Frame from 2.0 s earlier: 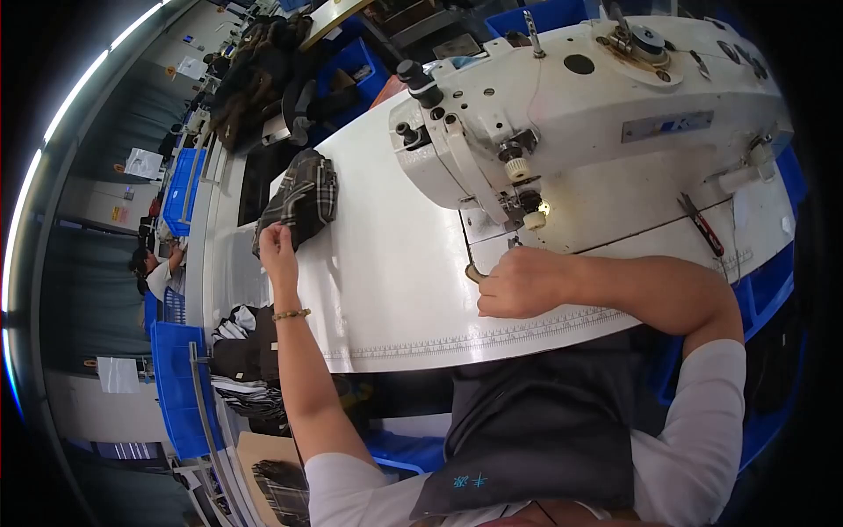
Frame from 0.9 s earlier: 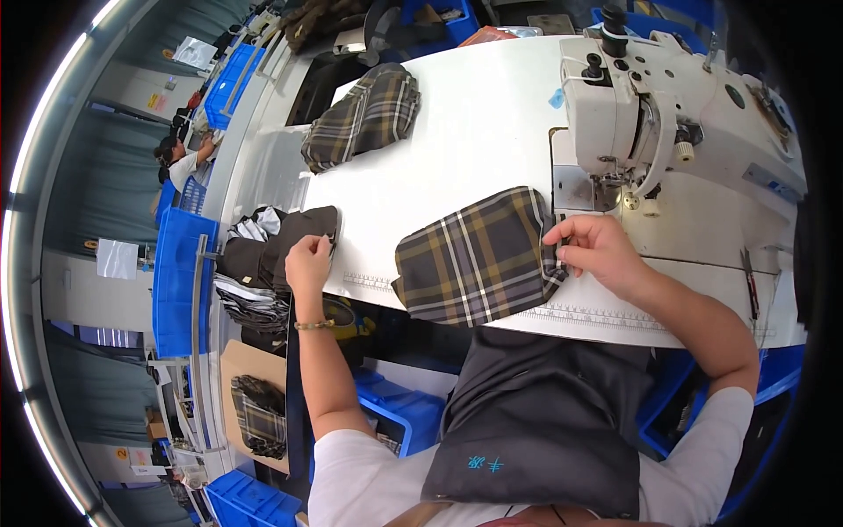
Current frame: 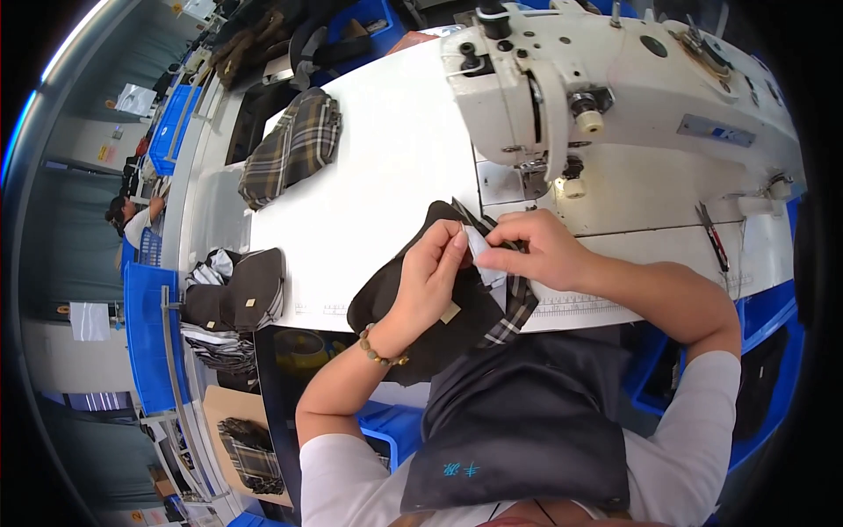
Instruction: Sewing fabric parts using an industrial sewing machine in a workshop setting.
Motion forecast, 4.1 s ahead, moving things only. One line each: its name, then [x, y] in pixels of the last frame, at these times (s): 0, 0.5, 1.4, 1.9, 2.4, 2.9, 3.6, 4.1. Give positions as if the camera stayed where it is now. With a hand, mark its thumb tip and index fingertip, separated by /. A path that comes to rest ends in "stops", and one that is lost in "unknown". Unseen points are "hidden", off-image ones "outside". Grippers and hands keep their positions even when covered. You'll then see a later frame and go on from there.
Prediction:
plaid fabric panel: [511, 311] [527, 305] [538, 315] [543, 317] [547, 316] stops
dark brown fabric panel with beige label: [432, 320] [469, 292] [493, 295] [494, 299] [485, 295] [460, 300] [472, 299] [471, 301]
left hand: [463, 236]/[468, 240] [438, 250]/[417, 239] [460, 289]/[453, 277] [462, 292]/[453, 283] [467, 295]/[435, 302] [479, 279]/[471, 268] [477, 285]/[472, 276] [476, 288]/[477, 277]
right hand: [483, 261]/[489, 254] [492, 261]/[488, 255] [495, 270]/[500, 257] [494, 271]/[504, 266] [494, 272]/[513, 270] [496, 277]/[513, 274] [495, 279]/[513, 275] [495, 284]/[510, 278]

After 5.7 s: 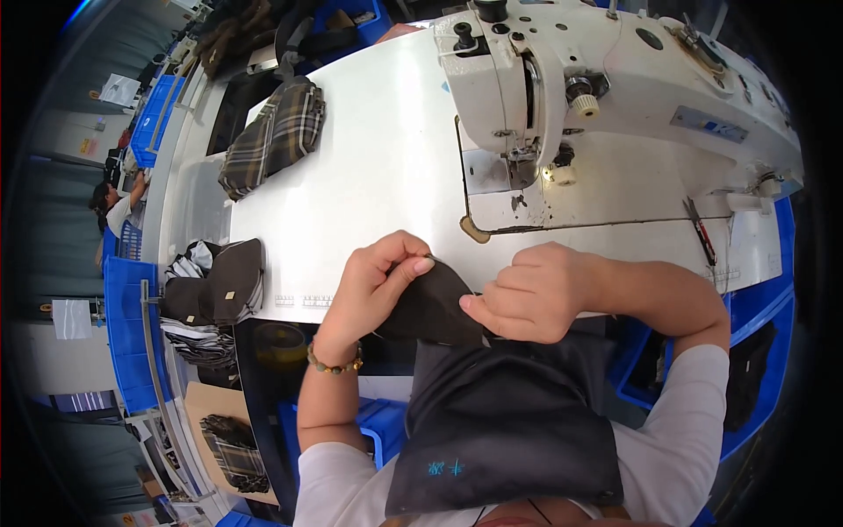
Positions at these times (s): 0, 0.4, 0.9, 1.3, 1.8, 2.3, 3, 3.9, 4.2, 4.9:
plaid fabric panel: hidden [457, 289] [456, 259] [447, 249] [468, 227] [448, 258] [452, 264] [459, 271] [466, 275] [470, 272]
dark brown fabric panel with beige label: [432, 306] [428, 253] [431, 222] [432, 214] [390, 183] [381, 185] [382, 194] [384, 197] [393, 198] [394, 202]
left hand: [424, 257]/[422, 257] [481, 174]/[477, 169] [477, 152]/[480, 150] [450, 158]/[454, 138] [444, 217]/[484, 190] [460, 197]/[476, 179] [480, 198]/[482, 183] [479, 200]/[492, 189] [490, 201]/[504, 189] [490, 203]/[501, 189]
right hand: [494, 301]/[474, 304] [518, 231]/[514, 222] [523, 212]/[522, 208] [524, 214]/[514, 201] [510, 249]/[501, 233] [510, 253]/[492, 228] [511, 250]/[506, 229] [521, 253]/[516, 237] [518, 253]/[512, 233] [515, 250]/[513, 236]

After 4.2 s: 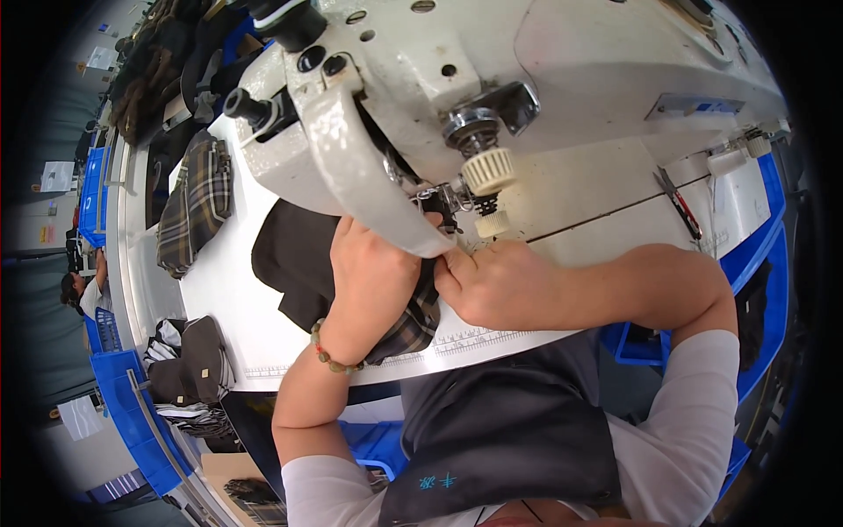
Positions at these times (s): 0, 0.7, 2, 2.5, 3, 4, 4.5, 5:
plaid fabric panel: [411, 323] [416, 316] [425, 324] [432, 327] [418, 357] [431, 340] [434, 335] [447, 264]
dark brown fabric panel with beige label: [311, 261] [314, 262] [325, 268] [351, 251] [372, 257] [372, 260] [379, 268] [383, 246]
left hand: [420, 233]/[432, 215] [421, 232]/[429, 213] [422, 239]/[435, 211] [400, 278]/[417, 230] [420, 300]/[434, 251] [436, 290]/[436, 233] [403, 363]/[421, 314] [375, 294]/[376, 291]
right hand: [466, 280]/[453, 260] [462, 276]/[456, 261] [458, 275]/[452, 254] [462, 268]/[451, 244] [468, 322]/[456, 290] [473, 307]/[465, 281] [473, 313]/[467, 289] [455, 342]/[435, 333]

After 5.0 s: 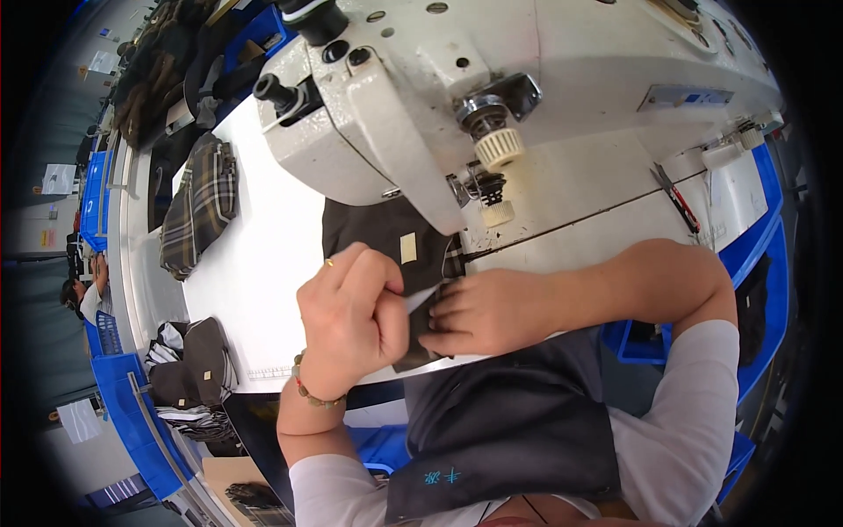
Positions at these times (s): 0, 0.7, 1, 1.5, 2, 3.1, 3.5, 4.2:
dark brown fabric panel with beige label: [389, 244] [393, 271] [395, 274] [377, 255] [384, 232] [326, 223] [320, 223] [326, 238]
left hand: [382, 290]/[383, 287] [447, 315]/[461, 292] [456, 312]/[467, 291] [457, 269]/[462, 248] [448, 281]/[459, 258] [417, 226]/[426, 204] [411, 222]/[414, 208] [423, 237]/[434, 220]
right hand: [460, 339]/[441, 330] [473, 353]/[467, 330] [481, 359]/[468, 328] [482, 327]/[475, 300] [484, 331]/[474, 302] [466, 268]/[461, 250] [469, 274]/[445, 253] [465, 278]/[448, 259]

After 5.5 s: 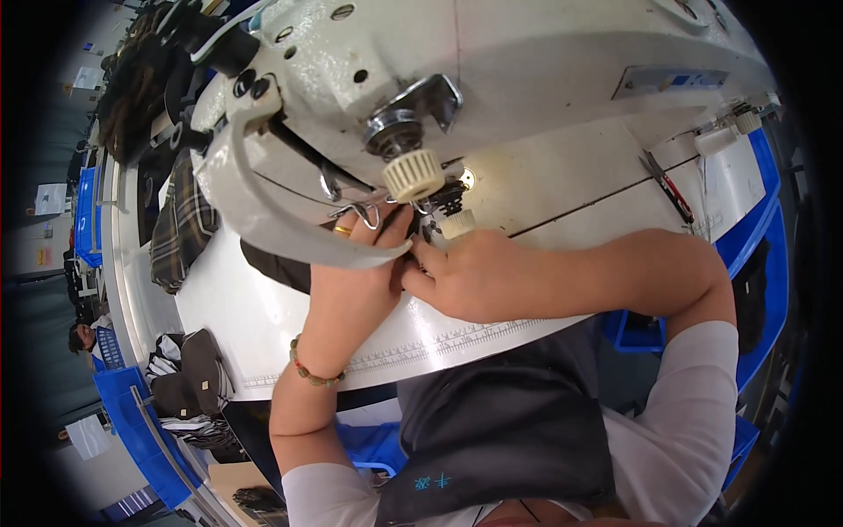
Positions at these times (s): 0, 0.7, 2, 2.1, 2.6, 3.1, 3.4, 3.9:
dark brown fabric panel with beige label: [290, 266] [285, 276] [288, 254] [354, 268] [396, 338] [401, 332] [408, 332] [410, 335]
left hand: [391, 251]/[403, 222] [374, 234]/[385, 214] [396, 224]/[397, 212] [373, 212]/[368, 209] [386, 264]/[350, 238] [395, 280]/[382, 260] [399, 285]/[389, 276] [404, 289]/[404, 275]
right hand: [437, 284]/[429, 268] [435, 277]/[432, 265] [446, 259]/[435, 245] [443, 260]/[436, 245] [420, 286]/[434, 260] [423, 272]/[443, 266] [424, 279]/[448, 275] [424, 280]/[456, 274]

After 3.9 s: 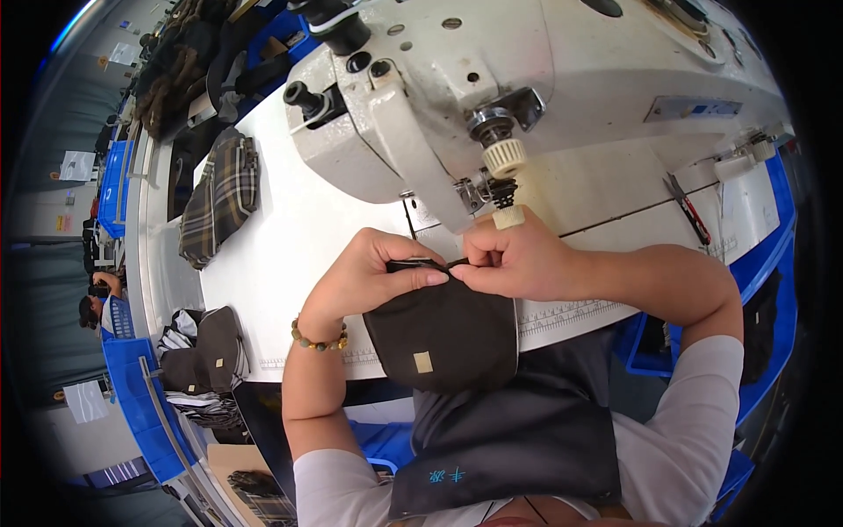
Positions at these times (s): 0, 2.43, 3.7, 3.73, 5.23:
dark brown fabric panel with beige label: [441, 327] [338, 224] [337, 219] [336, 220] [397, 263]
left hand: [440, 281]/[441, 269] [447, 202]/[429, 198] [437, 223]/[445, 203] [437, 222]/[445, 203] [381, 344]/[386, 336]
right hand: [461, 275]/[490, 272] [490, 218]/[488, 211] [494, 226]/[465, 211] [495, 226]/[465, 212] [493, 223]/[486, 220]

